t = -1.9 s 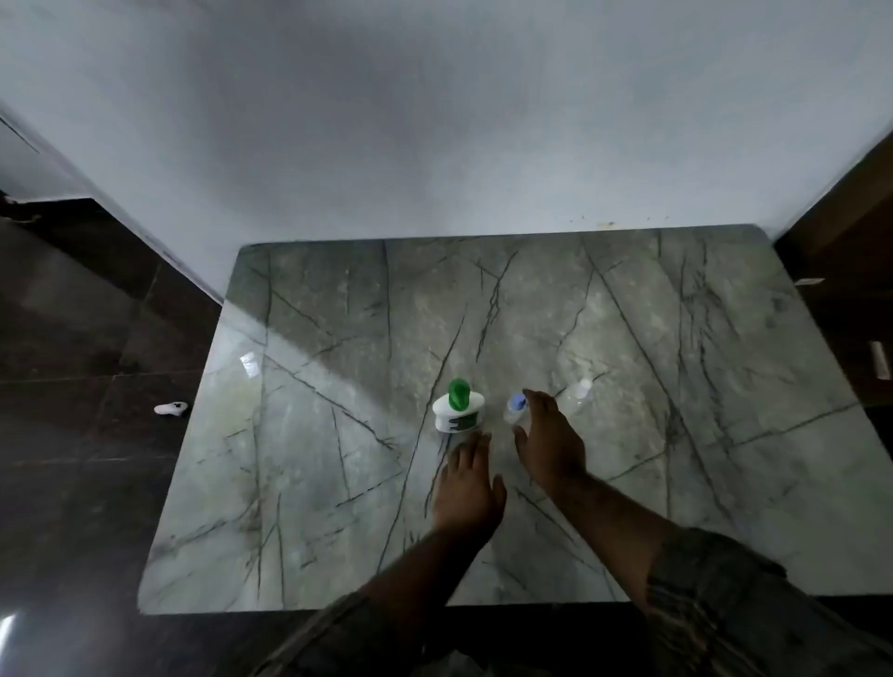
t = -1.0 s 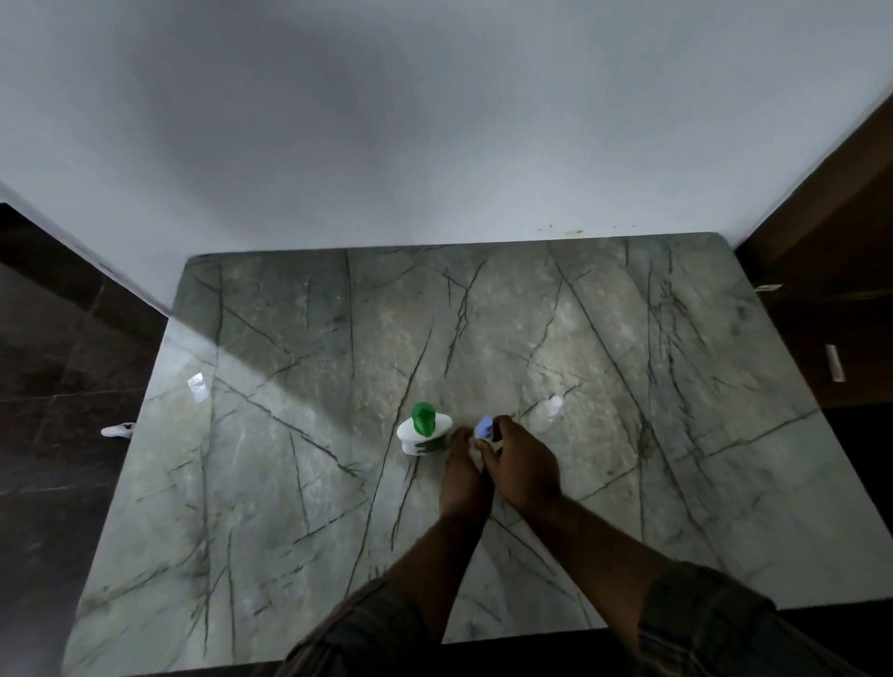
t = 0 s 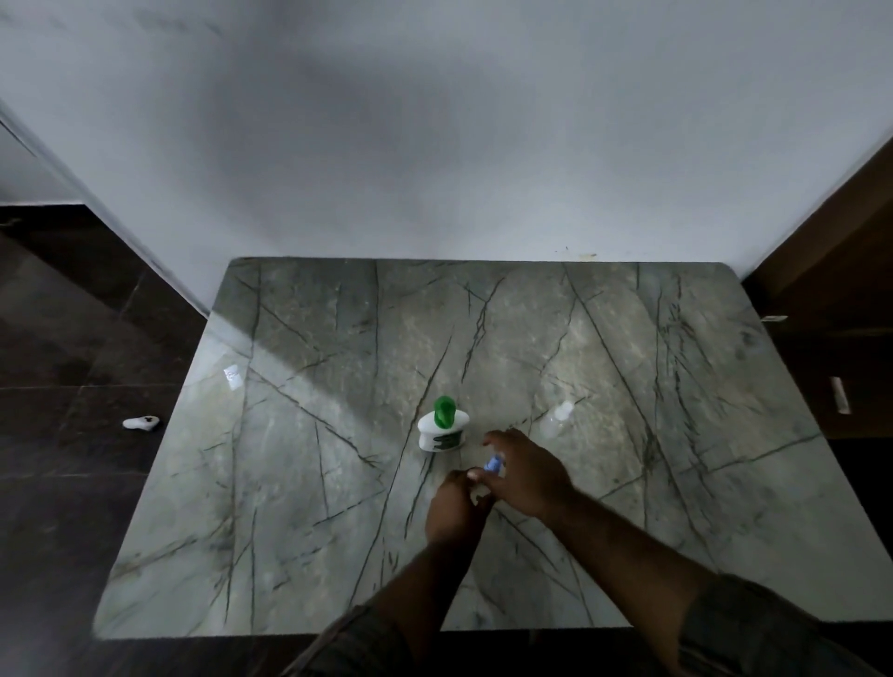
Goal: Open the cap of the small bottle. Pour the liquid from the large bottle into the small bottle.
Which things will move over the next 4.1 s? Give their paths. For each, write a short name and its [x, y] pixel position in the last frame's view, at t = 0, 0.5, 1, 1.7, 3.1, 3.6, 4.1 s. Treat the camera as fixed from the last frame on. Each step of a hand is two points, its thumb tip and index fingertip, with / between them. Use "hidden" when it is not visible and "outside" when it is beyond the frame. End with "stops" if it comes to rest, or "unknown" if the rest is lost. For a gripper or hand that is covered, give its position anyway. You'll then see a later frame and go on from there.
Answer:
small clear bottle: [480, 489] [485, 494] [467, 491] [447, 494] [443, 443] stops
blue spray cap with tube: [494, 465] [500, 471] [553, 449] [537, 435] hidden hidden hidden
left hand: [496, 490]/[483, 472] [499, 501]/[485, 478] [481, 496]/[465, 473] [465, 500]/[449, 480] [462, 441]/[462, 441] [461, 445]/[449, 444] [459, 446]/[448, 439]
right hand: [474, 471]/[482, 451] [483, 474]/[493, 465] [549, 449]/[550, 448] [535, 433]/[536, 449] [440, 402]/[448, 402] [437, 409]/[441, 398] [439, 410]/[446, 402]

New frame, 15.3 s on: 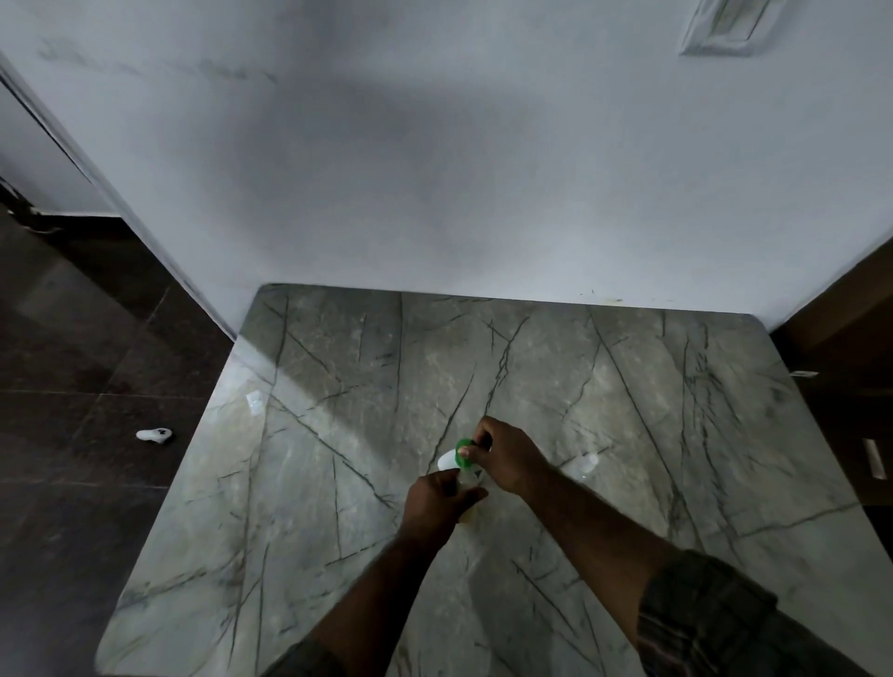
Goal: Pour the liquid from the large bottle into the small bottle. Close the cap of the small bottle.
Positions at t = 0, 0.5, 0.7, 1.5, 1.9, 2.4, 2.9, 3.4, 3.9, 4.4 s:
right hand: [459, 448]/[478, 447] [460, 450]/[478, 448] [460, 448]/[477, 445] [460, 448]/[478, 447] [459, 446]/[478, 447] [460, 442]/[478, 442] [460, 442]/[478, 442] [474, 427]/[482, 448] [580, 508]/[588, 511] [558, 482]/[563, 504]

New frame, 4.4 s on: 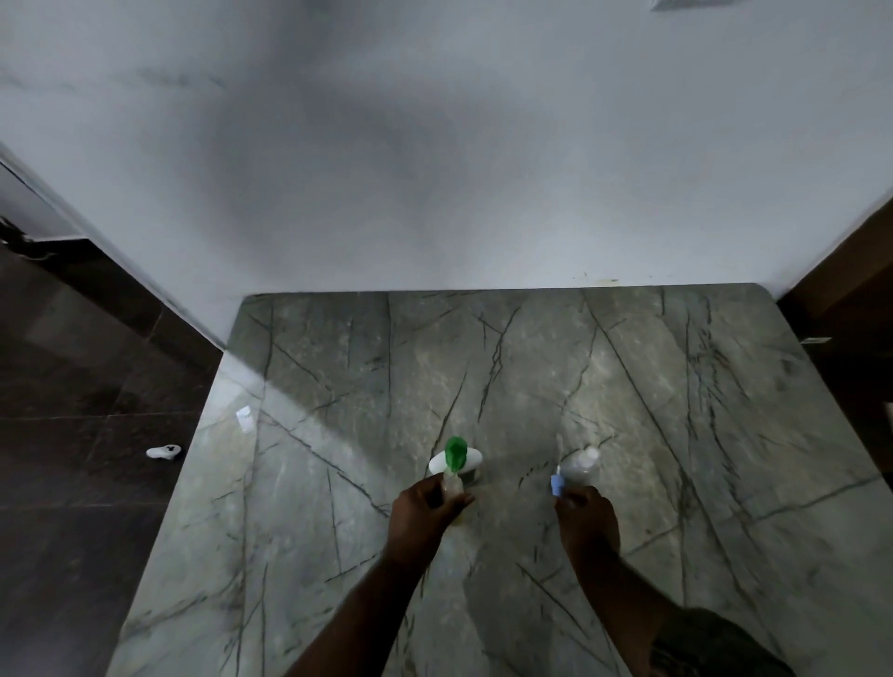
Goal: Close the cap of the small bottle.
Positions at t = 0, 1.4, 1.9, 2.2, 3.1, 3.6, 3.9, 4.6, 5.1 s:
small clear bottle: [452, 489] [483, 514] [480, 512] [481, 508] [483, 516] [485, 514] [485, 513] [498, 501] [524, 468]
blue spray cap with tube: [557, 484] [553, 480] [528, 465] [516, 474] [489, 500] [493, 500] [494, 498] [509, 483] [531, 455]
left hand: [473, 499]/[460, 482] [504, 532]/[494, 509] [501, 528]/[491, 502] [502, 523]/[491, 496] [511, 522]/[503, 506] [508, 525]/[500, 501] [507, 521]/[499, 500] [520, 510]/[516, 494] [501, 521]/[493, 482]
right hand: [558, 479]/[565, 501] [545, 491]/[544, 471] [523, 473]/[523, 455] [511, 484]/[510, 465] [486, 507]/[476, 491] [488, 507]/[488, 495] [485, 512]/[484, 479] [496, 496]/[508, 494] [520, 466]/[527, 458]

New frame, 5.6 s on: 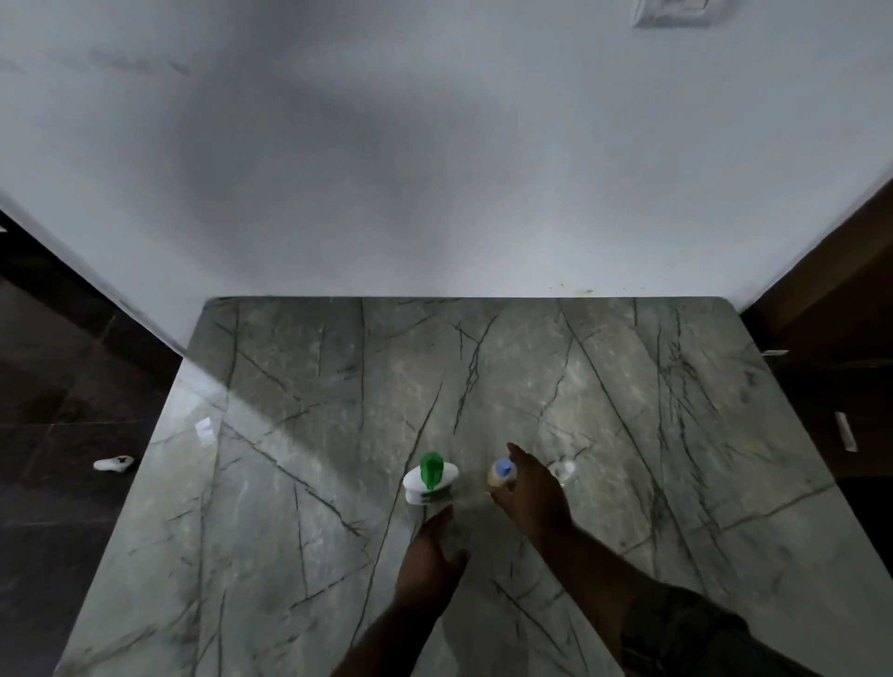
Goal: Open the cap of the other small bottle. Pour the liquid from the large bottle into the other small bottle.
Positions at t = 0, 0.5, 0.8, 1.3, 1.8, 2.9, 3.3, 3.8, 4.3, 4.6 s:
small clear bottle: [560, 476] [560, 476] [557, 486] [496, 551] [464, 568] [446, 564] [436, 575] [429, 592] [430, 546] [428, 514]
white spray cap with tube: [568, 466] [568, 466] [565, 478] [512, 534] [474, 551] [513, 521] [520, 536] [500, 528] [515, 524] hidden
left hand: [466, 547]/[455, 509] [496, 561]/[480, 521] [505, 564]/[490, 524] [530, 571]/[506, 510] [486, 566]/[474, 562] [477, 582]/[458, 567] [465, 593]/[447, 574] [454, 610]/[437, 600] [462, 557]/[437, 550] [443, 514]/[434, 514]
right hand: [488, 489]/[511, 447] [557, 481]/[574, 440] [556, 484]/[558, 469] [501, 544]/[504, 538] [463, 566]/[457, 545] [501, 527]/[519, 514] [514, 543]/[526, 542] [492, 528]/[509, 520] [497, 512]/[513, 488] [440, 466]/[440, 446]

